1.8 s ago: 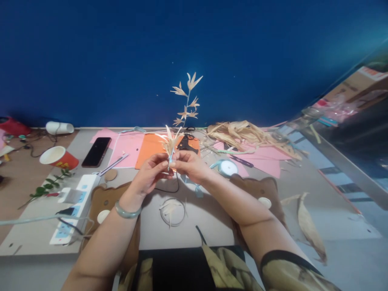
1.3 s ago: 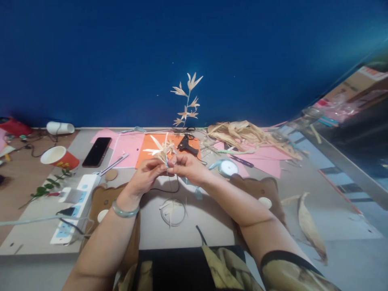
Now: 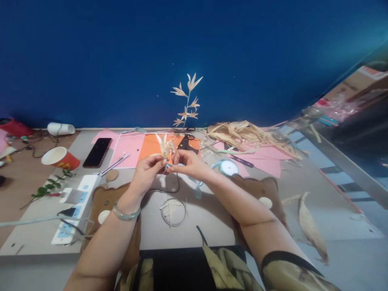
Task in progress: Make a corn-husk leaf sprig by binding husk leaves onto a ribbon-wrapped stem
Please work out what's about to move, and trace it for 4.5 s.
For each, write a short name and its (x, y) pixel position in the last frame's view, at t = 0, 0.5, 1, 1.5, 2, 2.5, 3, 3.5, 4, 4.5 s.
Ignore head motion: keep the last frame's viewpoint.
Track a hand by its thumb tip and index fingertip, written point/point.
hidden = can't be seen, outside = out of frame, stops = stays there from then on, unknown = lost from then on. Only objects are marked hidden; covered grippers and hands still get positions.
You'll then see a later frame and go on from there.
right hand: (169, 169)/(177, 164) (169, 164)/(172, 166) (167, 166)/(171, 167) (165, 167)/(170, 170) (164, 167)/(169, 169) (167, 167)/(173, 167) (164, 167)/(168, 168) (167, 165)/(171, 168) (166, 166)/(171, 167) (166, 166)/(167, 168)

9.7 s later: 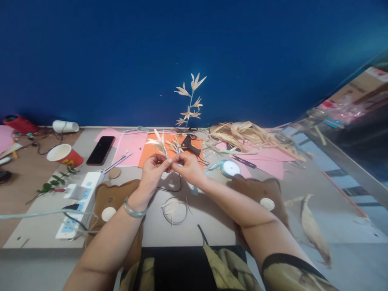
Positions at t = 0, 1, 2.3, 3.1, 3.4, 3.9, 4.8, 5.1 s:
light blue ribbon strip: (193, 188) (193, 187) (193, 186) (196, 186) (198, 185) (202, 180) (181, 170) (180, 169)
right hand: (170, 162)/(172, 165) (170, 160)/(173, 162) (171, 161)/(172, 162) (171, 162)/(174, 164) (173, 163)/(174, 164) (178, 164)/(180, 165) (179, 146)/(176, 147) (177, 147)/(178, 148)

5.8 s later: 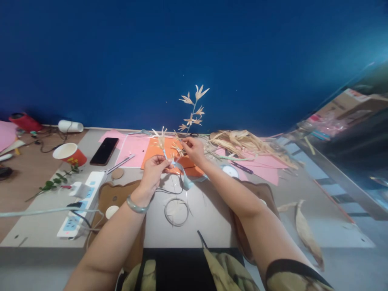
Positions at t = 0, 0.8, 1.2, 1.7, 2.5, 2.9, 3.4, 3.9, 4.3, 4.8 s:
corn-husk leaf sprig on wire stem: (162, 146) (163, 146) (165, 147) (164, 147) (165, 146) (166, 148) (168, 149) (171, 148) (175, 150) (176, 150)
light blue ribbon strip: (182, 171) (183, 171) (183, 170) (182, 171) (183, 171) (186, 172) (189, 173) (191, 178) (194, 183) (193, 183)
small husk leaf cluster: (177, 137) (184, 133) (175, 151) (175, 151) (175, 151) (175, 151) (175, 151) hidden hidden hidden
small husk leaf cluster: (178, 151) (178, 151) (178, 151) (179, 151) (187, 146) (185, 147) (188, 148) (183, 152) stops
left hand: (173, 159)/(166, 160) (174, 160)/(165, 160) (174, 161)/(166, 162) (174, 160)/(165, 162) (175, 159)/(167, 161) (177, 161)/(169, 162) (179, 164)/(171, 164) (177, 161)/(173, 161) (180, 162)/(178, 164) (182, 165)/(178, 163)
right hand: (181, 141)/(181, 142) (187, 145)/(188, 147) (179, 148)/(182, 145) (182, 151)/(183, 152) (190, 142)/(191, 144) (191, 147)/(187, 146) (187, 153)/(190, 153) (181, 156)/(183, 156) stops

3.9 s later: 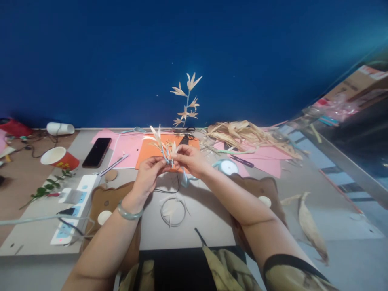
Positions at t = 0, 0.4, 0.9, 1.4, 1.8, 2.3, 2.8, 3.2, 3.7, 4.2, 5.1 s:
right hand: (172, 155)/(176, 155) (170, 157)/(176, 155) (169, 158)/(176, 156) (171, 163)/(170, 162) (168, 163)/(171, 164) (168, 161)/(171, 162) (168, 162)/(172, 162) (170, 160)/(173, 161) (171, 163)/(173, 163) stops

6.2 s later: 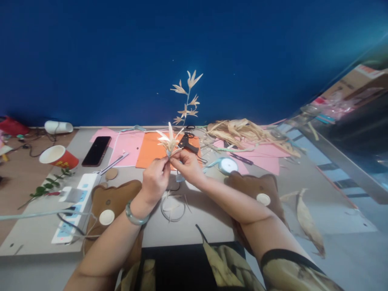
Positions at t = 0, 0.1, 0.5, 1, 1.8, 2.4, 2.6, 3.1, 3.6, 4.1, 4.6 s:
corn-husk leaf sprig on wire stem: (170, 145) (170, 144) (167, 144) (165, 144) (168, 144) (166, 145) (167, 146) (175, 148) (177, 147) (183, 150) (182, 148)
light blue ribbon strip: (179, 178) (180, 178) (180, 178) (182, 182) (182, 181) (171, 165) (170, 165) (170, 166) (169, 164) (172, 161) (172, 162)
left hand: (168, 164)/(170, 158) (169, 165)/(171, 158) (170, 163)/(170, 158) (170, 165)/(166, 160) (172, 163)/(171, 163) (170, 160)/(163, 163) (172, 161)/(164, 163) (173, 164)/(166, 164) (171, 164)/(165, 161) (171, 162)/(166, 159) (172, 164)/(170, 167)
right hand: (170, 158)/(172, 163) (170, 158)/(173, 162) (170, 159)/(172, 162) (172, 164)/(173, 168) (172, 161)/(175, 164) (169, 162)/(172, 164) (168, 162)/(173, 165) (169, 165)/(173, 164) (167, 166)/(171, 163) (170, 159)/(171, 160) (171, 158)/(175, 162)

